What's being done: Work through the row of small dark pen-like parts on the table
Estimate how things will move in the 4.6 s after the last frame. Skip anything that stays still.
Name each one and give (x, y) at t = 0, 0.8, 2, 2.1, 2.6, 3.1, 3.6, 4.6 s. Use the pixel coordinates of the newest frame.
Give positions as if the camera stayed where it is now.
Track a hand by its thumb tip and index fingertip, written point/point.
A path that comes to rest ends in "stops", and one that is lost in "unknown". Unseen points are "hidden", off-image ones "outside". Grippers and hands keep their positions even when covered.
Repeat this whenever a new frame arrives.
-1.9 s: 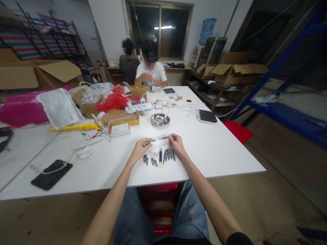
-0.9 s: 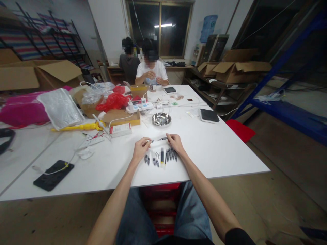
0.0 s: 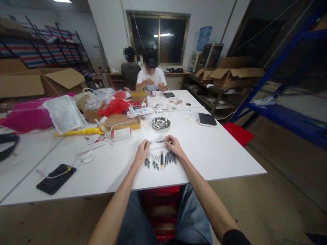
clear pen barrel with black clip: (152, 143) (151, 144) (150, 143) (150, 142) (149, 143) (145, 142) (146, 142) hidden
black pen grip section: (163, 142) (163, 142) (164, 142) (165, 142) (164, 141) (165, 150) (167, 158) (167, 158)
thin black ink refill: hidden (156, 143) (157, 142) (158, 142) (156, 142) (153, 139) (154, 138) (165, 151)
left hand: (150, 143)/(150, 147) (151, 143)/(152, 147) (146, 146)/(151, 142) (146, 148)/(153, 141) (149, 144)/(151, 146) (145, 143)/(147, 146) stops
right hand: (165, 142)/(165, 141) (162, 143)/(161, 142) (163, 143)/(161, 143) (164, 143)/(161, 142) (162, 141)/(160, 142) (159, 154)/(157, 157) (170, 145)/(167, 143) (163, 144)/(165, 144)

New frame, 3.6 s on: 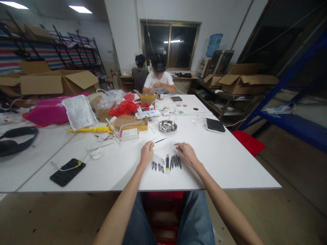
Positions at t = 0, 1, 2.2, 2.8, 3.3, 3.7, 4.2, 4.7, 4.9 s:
clear pen barrel with black clip: (153, 144) hidden (150, 164) (150, 164) (145, 158) (144, 156) (143, 156) (156, 148) (158, 145)
thin black ink refill: (160, 140) (171, 154) (170, 162) (170, 162) (170, 162) hidden hidden hidden hidden
thin black ink refill: hidden hidden hidden (169, 163) (169, 163) (169, 163) (169, 163) (173, 138) (168, 141)
left hand: (152, 144)/(154, 147) (153, 146)/(153, 147) (145, 149)/(147, 153) (147, 153)/(145, 160) (147, 157)/(147, 158) (147, 156)/(147, 157) (147, 155)/(146, 156) (157, 148)/(159, 146) (161, 146)/(163, 145)
right hand: (177, 148)/(173, 147) (170, 146)/(172, 147) (182, 148)/(179, 147) (184, 148)/(180, 148) (176, 153)/(175, 147) (171, 179)/(166, 152) (169, 175)/(167, 150) (170, 143)/(178, 130) (167, 144)/(168, 138)

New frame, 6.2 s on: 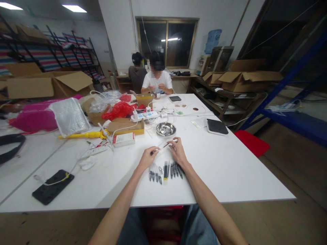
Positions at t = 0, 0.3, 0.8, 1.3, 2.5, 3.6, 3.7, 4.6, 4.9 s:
clear pen barrel with black clip: (153, 152) (153, 152) (156, 151) hidden hidden hidden hidden (143, 159) (143, 160)
thin black ink refill: (165, 146) (162, 149) (162, 151) (156, 147) (156, 150) (157, 149) (157, 151) hidden hidden
right hand: (170, 145)/(167, 144) (169, 147)/(166, 145) (167, 149)/(165, 144) (163, 171)/(163, 167) (164, 169)/(164, 168) (161, 149)/(163, 147) (159, 149)/(162, 147) (183, 165)/(183, 161) (184, 167)/(184, 168)

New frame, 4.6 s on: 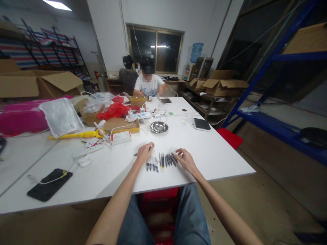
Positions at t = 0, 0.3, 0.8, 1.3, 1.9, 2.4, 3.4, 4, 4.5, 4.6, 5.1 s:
clear pen barrel with black clip: (141, 153) (140, 153) (140, 153) (141, 152) (145, 149) (148, 148) (152, 149) stops
black pen grip section: (174, 158) (174, 157) (162, 143) (161, 144) (159, 146) (159, 147) stops
left hand: (153, 147)/(154, 147) (152, 148)/(154, 148) (153, 148)/(154, 149) (154, 147)/(155, 149) (155, 145)/(156, 143) (165, 148)/(166, 138) (151, 150)/(151, 150) (154, 152)/(154, 152) (152, 150)/(151, 152) stops
right hand: (175, 155)/(175, 152) (176, 157)/(176, 158) (163, 144)/(162, 144) (163, 144)/(161, 144) (158, 148)/(156, 148) (162, 140)/(163, 149) (162, 145)/(164, 154) (162, 146)/(163, 155) (163, 147)/(162, 147) stops

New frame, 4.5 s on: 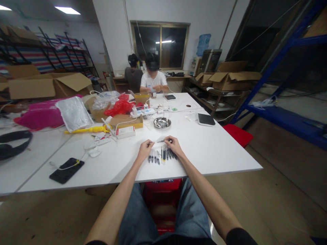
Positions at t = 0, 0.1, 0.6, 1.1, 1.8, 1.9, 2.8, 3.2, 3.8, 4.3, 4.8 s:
clear pen barrel with black clip: (149, 158) (149, 158) (149, 158) (149, 158) (146, 155) (146, 155) (144, 149) (153, 146) (155, 148) stops
thin black ink refill: hidden hidden hidden (165, 154) (165, 154) (165, 154) (165, 149) (163, 141) stops
left hand: (154, 143)/(154, 145) (154, 144)/(153, 144) (153, 143)/(154, 145) (150, 142)/(150, 137) (148, 154)/(148, 153) (147, 154)/(148, 153) (145, 148)/(147, 147) (155, 145)/(157, 145) (158, 147)/(159, 147) stops
right hand: (164, 141)/(164, 141) (164, 140)/(165, 144) (164, 142)/(164, 143) (166, 140)/(165, 139) (164, 165)/(164, 143) (164, 164)/(164, 142) (164, 159)/(164, 138) (162, 142)/(163, 135) (159, 146)/(160, 139) stops

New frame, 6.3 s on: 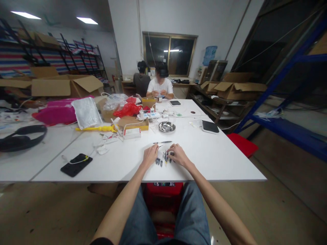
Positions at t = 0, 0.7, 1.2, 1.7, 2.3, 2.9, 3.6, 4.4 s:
clear pen barrel with black clip: (156, 148) (151, 149) (148, 150) (150, 150) (152, 151) (147, 152) stops
black pen grip section: hidden hidden (177, 158) (177, 158) (177, 158) (177, 158) (176, 156) (166, 148)
right hand: (167, 156)/(166, 153) (166, 152)/(163, 153) (167, 147)/(166, 148) (167, 147)/(166, 147) (166, 148)/(166, 149) (167, 146)/(167, 147) (177, 159)/(178, 158) (169, 147)/(168, 147)

